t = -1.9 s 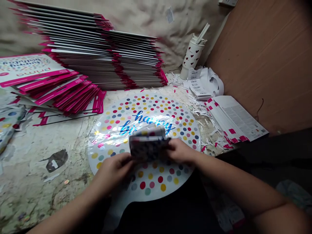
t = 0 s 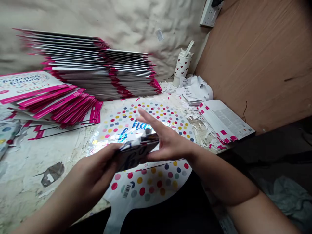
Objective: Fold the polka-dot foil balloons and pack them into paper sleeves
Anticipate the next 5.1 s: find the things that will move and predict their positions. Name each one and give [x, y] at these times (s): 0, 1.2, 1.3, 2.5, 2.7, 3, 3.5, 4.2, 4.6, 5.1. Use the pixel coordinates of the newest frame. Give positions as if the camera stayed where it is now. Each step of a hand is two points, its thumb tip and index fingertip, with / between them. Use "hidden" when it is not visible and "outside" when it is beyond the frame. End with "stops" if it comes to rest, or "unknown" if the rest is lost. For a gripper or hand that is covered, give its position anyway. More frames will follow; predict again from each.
polka-dot foil birthday balloon: [136, 151] [152, 131] [151, 131] hidden hidden hidden hidden hidden hidden hidden
white and pink paper sleeve: hidden [143, 185] [145, 187] [144, 163] [143, 154] [145, 164] [141, 166] [143, 170] [142, 160] [133, 156]
left hand: [118, 160]/[121, 153] [150, 156]/[141, 152] [154, 157]/[143, 153] [136, 151]/[137, 149] [128, 151]/[117, 131] [131, 158]/[131, 166] [136, 165]/[137, 174] [137, 165]/[133, 184] [131, 163]/[130, 179] [112, 174]/[119, 163]
right hand: [147, 159]/[139, 117] [155, 127]/[156, 125] [154, 127]/[156, 126] [152, 146]/[145, 126] [155, 146]/[149, 133] [153, 130]/[153, 134] [140, 159]/[138, 161] [142, 160]/[141, 163] [179, 129]/[179, 132] [152, 160]/[142, 160]

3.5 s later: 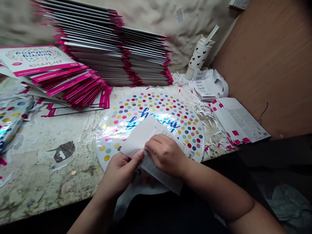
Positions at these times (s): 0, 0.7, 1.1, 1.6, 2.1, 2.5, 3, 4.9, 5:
white and pink paper sleeve: [152, 155] [155, 159] [154, 149] [152, 143] [145, 138] [145, 136] [147, 131] outside outside
left hand: [146, 153]/[145, 162] [146, 153]/[141, 171] [140, 151]/[137, 166] [121, 159]/[128, 149] [143, 166]/[143, 161] [141, 169]/[147, 165] [134, 148]/[126, 143] unknown
right hand: [149, 148]/[147, 150] [152, 149]/[149, 152] [191, 123]/[190, 126] [162, 150]/[152, 149] [160, 160]/[160, 157] [156, 163]/[154, 163] [155, 158]/[148, 149] [161, 122]/[157, 111] [161, 122]/[158, 113]

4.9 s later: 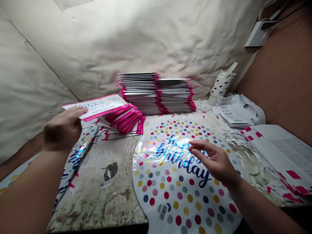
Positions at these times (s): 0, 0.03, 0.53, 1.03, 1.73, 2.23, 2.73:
white and pink paper sleeve: [101, 107] [100, 107] [126, 110] stops
polka-dot foil birthday balloon: [181, 161] [181, 161] [182, 160] [184, 162] [185, 162] [181, 161] [180, 150]
right hand: [193, 154]/[189, 142] [194, 154]/[189, 144] [201, 157]/[197, 153] [196, 185]/[193, 186] [198, 186]/[201, 195] [241, 196]/[228, 174] [224, 145]/[223, 151]

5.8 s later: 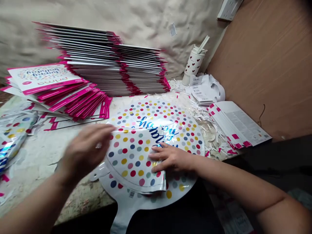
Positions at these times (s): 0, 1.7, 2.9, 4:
polka-dot foil birthday balloon: [139, 155] [141, 150] [137, 149] [158, 165]
right hand: [161, 169]/[152, 170] [164, 131]/[166, 137] [159, 124]/[160, 125] [172, 159]/[176, 133]

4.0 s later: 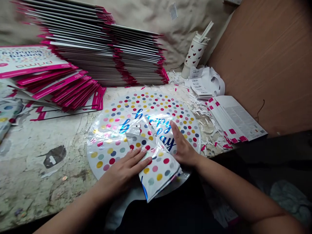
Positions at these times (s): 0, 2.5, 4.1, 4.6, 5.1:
polka-dot foil birthday balloon: [154, 158] [145, 131] [144, 130] [140, 128] [133, 126]
white and pink paper sleeve: [236, 118] [236, 118] [142, 181] [142, 184] [136, 132]
left hand: [134, 168]/[150, 159] [133, 144]/[134, 130] [150, 149]/[145, 154] [146, 152]/[144, 155] unknown
right hand: [167, 152]/[172, 127] [162, 136]/[154, 129] [144, 126]/[146, 122] [151, 137]/[145, 138] [160, 134]/[156, 123]

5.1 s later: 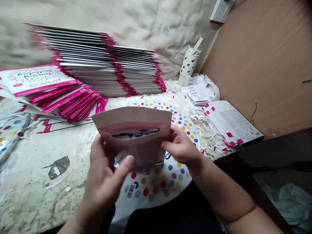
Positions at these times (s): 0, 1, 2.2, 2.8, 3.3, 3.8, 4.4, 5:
white and pink paper sleeve: [136, 140] [150, 161] [183, 156] [164, 168] [166, 169] [148, 144] [142, 145] [138, 140]
right hand: [158, 141]/[155, 131] [145, 149]/[143, 152] [174, 133]/[172, 136] [186, 147]/[181, 149] [174, 142]/[169, 142] [154, 159]/[141, 149] [155, 172]/[157, 169] [153, 157]/[145, 152]

